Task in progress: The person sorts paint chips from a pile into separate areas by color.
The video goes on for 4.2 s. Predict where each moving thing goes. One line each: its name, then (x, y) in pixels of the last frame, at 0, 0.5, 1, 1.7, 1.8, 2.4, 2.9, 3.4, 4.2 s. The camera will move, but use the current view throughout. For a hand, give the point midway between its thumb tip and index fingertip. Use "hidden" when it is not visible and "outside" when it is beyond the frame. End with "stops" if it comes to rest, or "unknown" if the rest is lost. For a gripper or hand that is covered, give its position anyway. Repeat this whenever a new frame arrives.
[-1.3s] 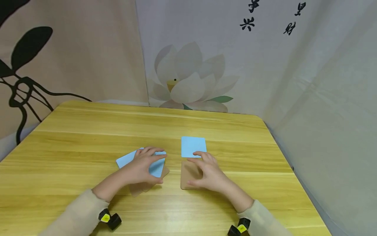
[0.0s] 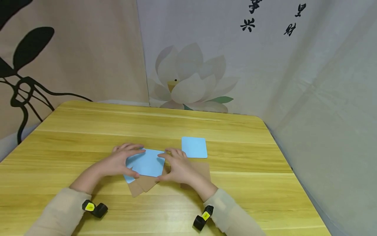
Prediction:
light blue square paint chip: (148, 163) (147, 163) (148, 163) (162, 158) (166, 157) (181, 150) (191, 147) (194, 147) (194, 148)
left hand: (140, 163) (139, 163) (140, 163) (153, 159) (157, 158) unknown
right hand: (153, 167) (153, 167) (154, 167) (168, 161) (171, 160) (187, 153) (195, 150) stops

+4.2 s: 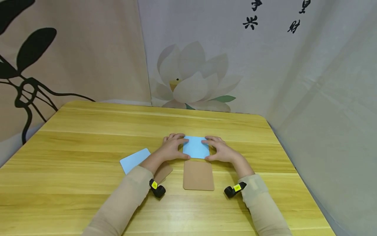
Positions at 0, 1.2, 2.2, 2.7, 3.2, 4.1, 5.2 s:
brown square paint chip: (162, 172) (162, 172) (162, 172) (154, 173) (153, 172) (151, 174) (154, 170)
left hand: (187, 148) (167, 141) (149, 159) (149, 165) (149, 167) stops
right hand: (199, 149) (191, 150) (172, 162) (161, 169) (155, 177) (154, 177) (158, 172)

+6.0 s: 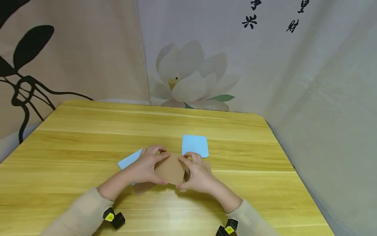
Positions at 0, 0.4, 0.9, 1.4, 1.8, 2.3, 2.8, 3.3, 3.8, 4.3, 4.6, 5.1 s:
brown square paint chip: (170, 168) (183, 171) (195, 172) (198, 173) (199, 174) (198, 174) (194, 177) stops
light blue square paint chip: (131, 161) (131, 161) (131, 161) (131, 161) (131, 161) (131, 161) (131, 161) (131, 161) (131, 161) (140, 166) stops
left hand: (167, 168) (179, 170) (189, 173) (193, 175) (194, 176) (192, 175) (181, 169) (162, 164) (143, 164) (136, 167) (132, 169) (132, 170)
right hand: (174, 171) (186, 174) (197, 175) (200, 175) (201, 176) (201, 176) (195, 172) (182, 169) (165, 167) (152, 166) (146, 165) (141, 164)

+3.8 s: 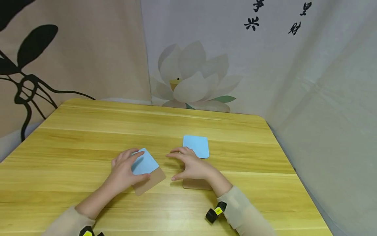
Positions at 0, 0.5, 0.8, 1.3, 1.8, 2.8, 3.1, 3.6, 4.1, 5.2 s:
light blue square paint chip: (142, 165) (141, 166) (140, 166) (140, 167) (140, 169) (142, 169) (142, 169) (152, 163) (170, 155) (194, 145)
left hand: (144, 164) (136, 167) (132, 168) (132, 169) (132, 170) (133, 170) (134, 170) (144, 165) (163, 156) (185, 146)
right hand: (165, 167) (152, 166) (147, 165) (142, 164) (141, 165) (143, 166) (144, 166) (154, 161) (172, 154) (194, 146)

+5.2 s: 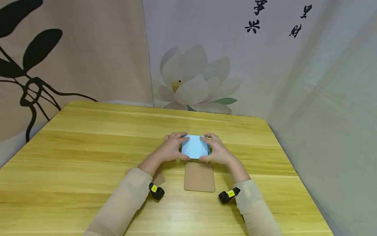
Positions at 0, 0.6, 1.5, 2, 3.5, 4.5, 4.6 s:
brown square paint chip: (158, 178) (158, 178) (158, 178) (158, 178) (158, 178) (146, 179) (146, 179)
left hand: (187, 147) (189, 148) (189, 149) (187, 146) (157, 157) (138, 179) (138, 180)
right hand: (196, 147) (198, 148) (198, 149) (198, 148) (173, 161) (150, 172) (149, 173)

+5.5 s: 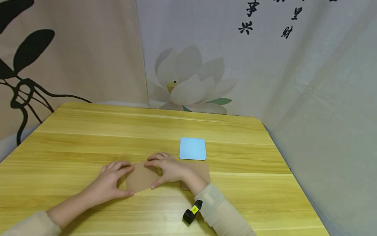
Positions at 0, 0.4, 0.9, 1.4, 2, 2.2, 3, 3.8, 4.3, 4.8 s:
brown square paint chip: (141, 176) (142, 176) (143, 177) (143, 176) (144, 177) (146, 176) (159, 172) (181, 168) (193, 170) (196, 174)
left hand: (132, 180) (132, 179) (132, 180) (134, 179) (135, 179) (137, 179) (149, 174) (171, 169) (183, 172) (187, 175)
right hand: (144, 175) (144, 175) (144, 176) (144, 175) (146, 176) (149, 175) (161, 170) (183, 168) (194, 171) (198, 174)

